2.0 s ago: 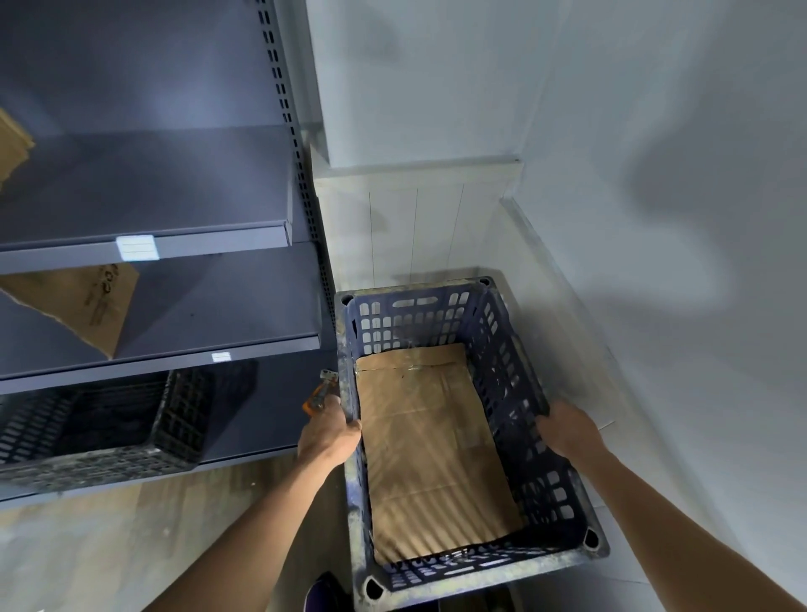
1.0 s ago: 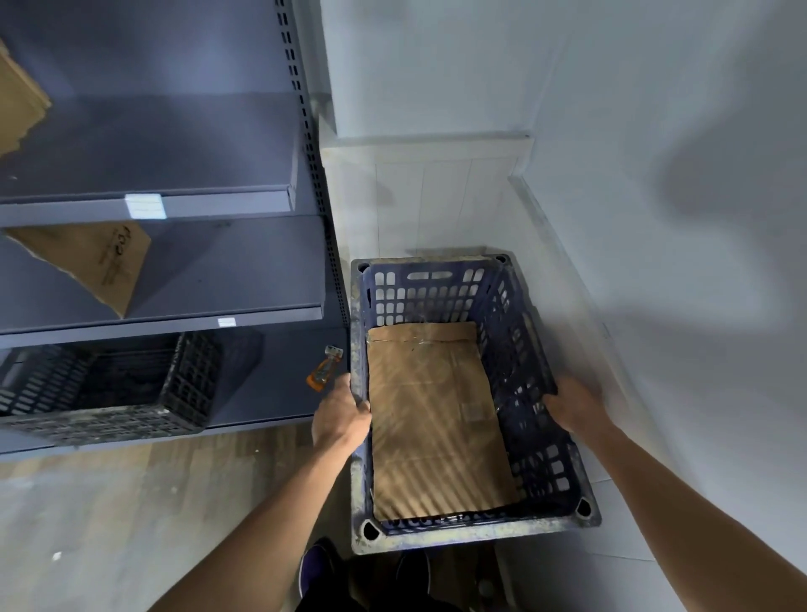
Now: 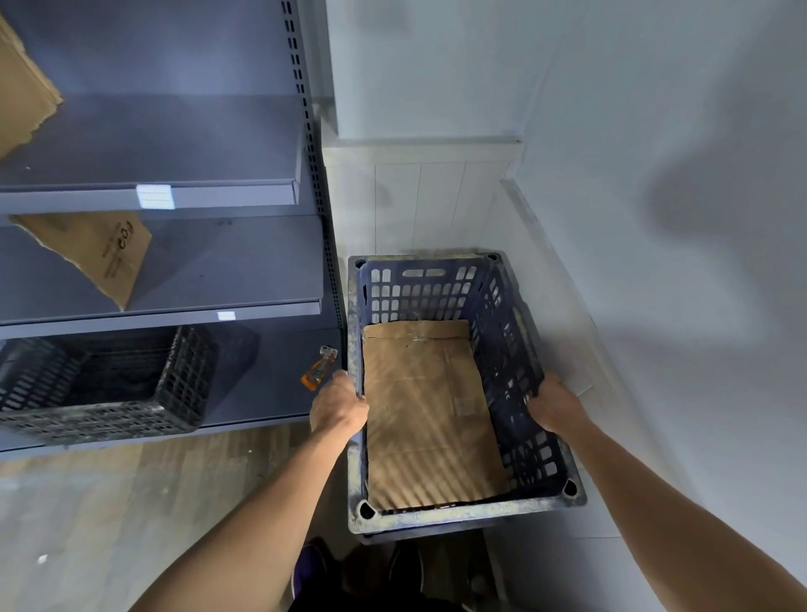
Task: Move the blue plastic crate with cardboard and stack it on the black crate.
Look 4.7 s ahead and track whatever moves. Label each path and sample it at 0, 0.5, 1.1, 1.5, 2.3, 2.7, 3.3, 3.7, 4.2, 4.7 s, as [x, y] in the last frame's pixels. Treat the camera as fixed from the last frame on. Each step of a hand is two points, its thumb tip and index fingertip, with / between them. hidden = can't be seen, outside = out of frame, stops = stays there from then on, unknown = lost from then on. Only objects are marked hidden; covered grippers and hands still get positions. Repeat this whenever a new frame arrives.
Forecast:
blue plastic crate with cardboard liner: [448, 385] [440, 389] [435, 389] [426, 394] [426, 394] [426, 394] [425, 391] [431, 389] [432, 389] [439, 391]
left hand: [360, 394]/[351, 387] [353, 401]/[341, 398] [353, 410]/[334, 381] [326, 448]/[329, 425] [290, 512]/[312, 463] [351, 562]/[372, 508] [387, 545]/[390, 513] [387, 534]/[391, 506] [378, 534]/[384, 511] [379, 535]/[387, 513]
right hand: [535, 401]/[543, 390] [529, 403]/[531, 385] [508, 415]/[511, 394] [418, 455]/[416, 446] outside/[382, 583] outside/[406, 585] [518, 571]/[510, 512] [524, 541]/[512, 493] [545, 520]/[524, 494] [555, 551]/[530, 504]

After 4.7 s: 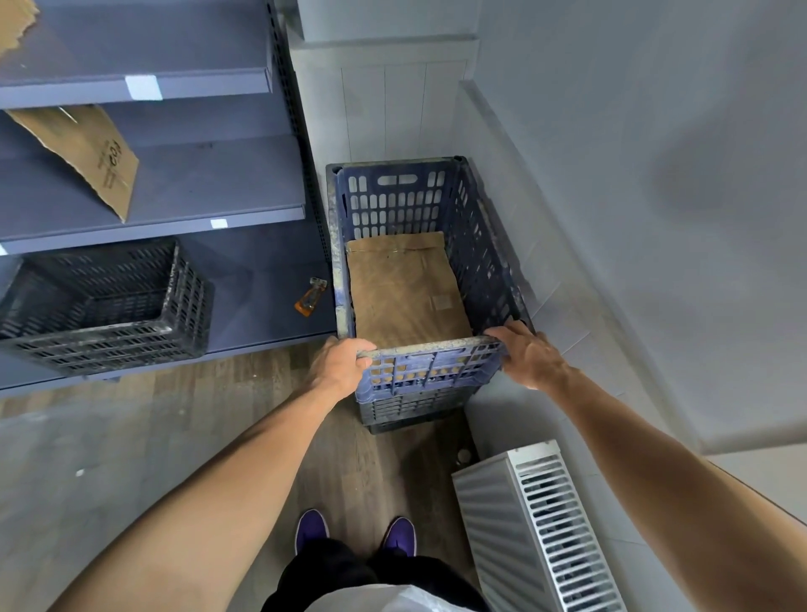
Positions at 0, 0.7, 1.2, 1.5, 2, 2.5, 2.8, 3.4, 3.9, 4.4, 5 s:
left hand: [365, 353]/[371, 341] [373, 352]/[377, 341] [365, 353]/[369, 342] [367, 353]/[372, 345] [367, 359]/[365, 332] [302, 355]/[320, 341] [225, 367]/[241, 369] [195, 305]/[210, 304] [256, 238]/[268, 235] [284, 213]/[298, 209] [314, 201]/[338, 195]
right hand: [505, 356]/[486, 329] [511, 346]/[490, 318] [507, 349]/[486, 318] [506, 348]/[489, 317] [467, 357]/[462, 327] [376, 335]/[374, 331] [326, 326]/[326, 322] [306, 294]/[306, 292] [329, 261]/[335, 244] [332, 248]/[338, 239] [332, 263]/[346, 246]

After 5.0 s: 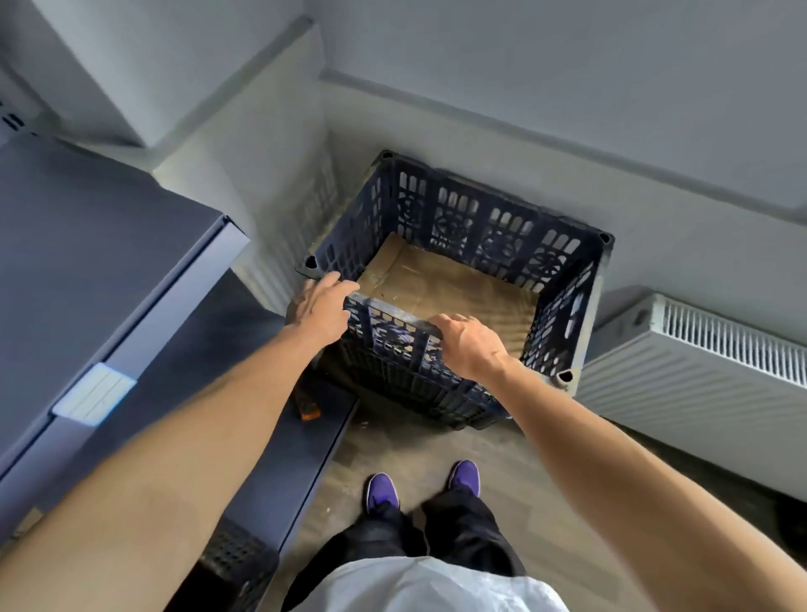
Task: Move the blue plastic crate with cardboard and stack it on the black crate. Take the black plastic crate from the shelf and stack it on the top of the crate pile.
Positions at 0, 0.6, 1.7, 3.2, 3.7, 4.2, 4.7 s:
blue plastic crate with cardboard liner: [451, 284] [452, 278] [453, 290] [454, 249] stops
left hand: [340, 310]/[354, 282] [335, 288]/[343, 287] [379, 321]/[384, 292] [324, 595]/[334, 595] outside outside outside
right hand: [447, 341]/[430, 316] [457, 344]/[439, 324] [484, 356]/[469, 338] [392, 537]/[378, 529] outside outside outside

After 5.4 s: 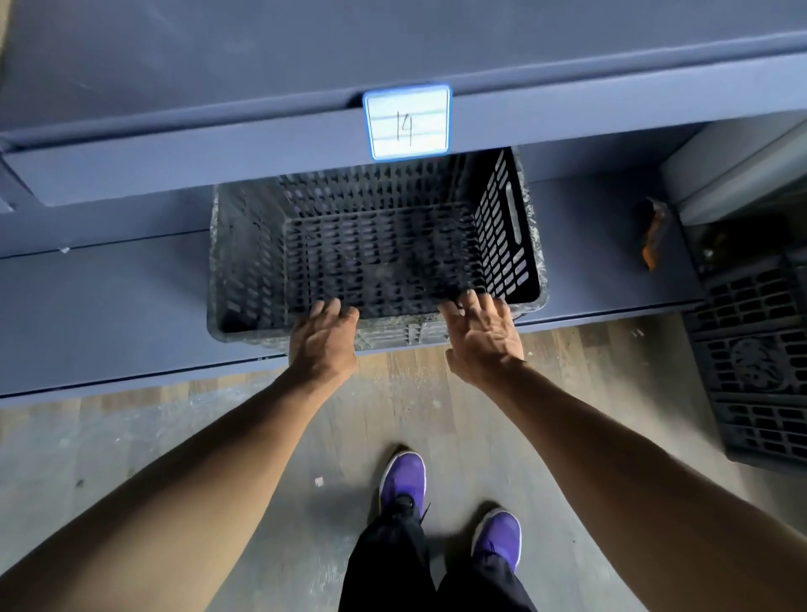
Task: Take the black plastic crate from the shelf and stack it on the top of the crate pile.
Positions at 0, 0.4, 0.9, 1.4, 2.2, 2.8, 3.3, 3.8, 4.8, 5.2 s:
black plastic crate: [376, 246] [382, 261] [405, 326] [519, 399] outside hidden hidden hidden hidden hidden
left hand: [342, 345]/[350, 318] [345, 358]/[346, 344] [359, 428]/[381, 413] [474, 493]/[480, 433] unknown
right hand: [458, 343]/[444, 291] [458, 367]/[446, 320] [488, 436]/[476, 420] [644, 508]/[624, 494] unknown

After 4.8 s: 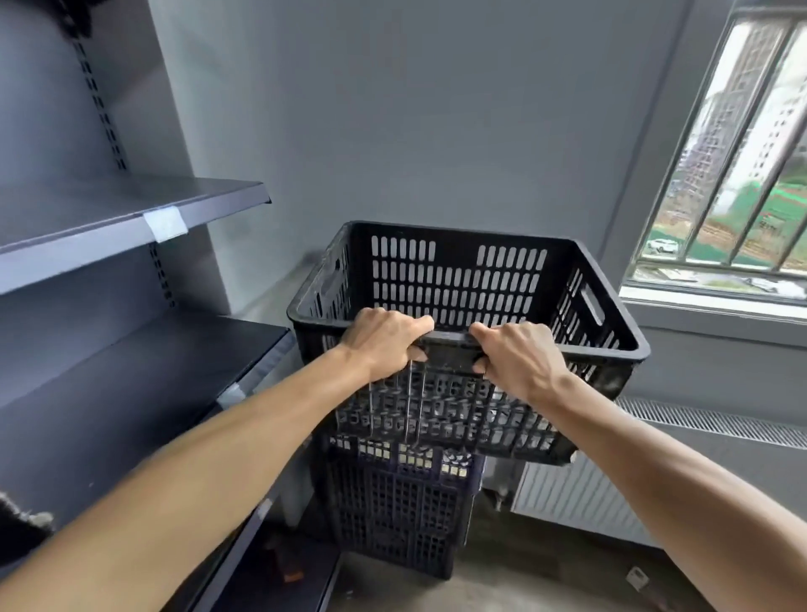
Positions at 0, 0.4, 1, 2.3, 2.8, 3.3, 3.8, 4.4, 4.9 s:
black plastic crate: [456, 338] [438, 308] [414, 298] [397, 304] [398, 304] [401, 303] stops
left hand: [428, 349]/[421, 327] [409, 314]/[402, 298] [389, 304]/[381, 292] [372, 311]/[366, 297] [376, 311]/[369, 297] [379, 311]/[375, 297] [381, 317]/[374, 303] stops
right hand: [478, 350]/[480, 327] [450, 317]/[456, 299] [421, 308]/[425, 293] [398, 317]/[407, 301] [401, 315]/[408, 302] [406, 316]/[417, 304] [414, 321]/[427, 310] stops

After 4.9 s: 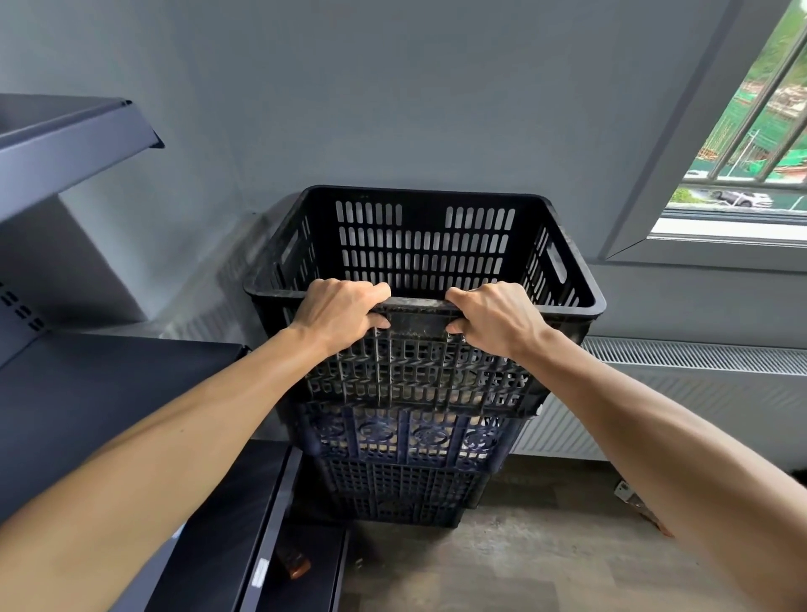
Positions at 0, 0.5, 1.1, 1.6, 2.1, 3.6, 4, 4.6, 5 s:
left hand: [392, 318]/[373, 298] [390, 313]/[372, 292] [376, 311]/[360, 292] [383, 312]/[369, 291] [386, 312]/[369, 291] [518, 358]/[518, 341] [543, 389]/[532, 363] [532, 416]/[519, 387] [535, 426]/[509, 386]
right hand: [445, 319]/[457, 295] [444, 315]/[460, 291] [431, 312]/[445, 287] [438, 314]/[453, 291] [441, 311]/[455, 287] [563, 331]/[562, 275] [570, 362]/[579, 311] [551, 396]/[541, 355] [549, 394]/[539, 358]

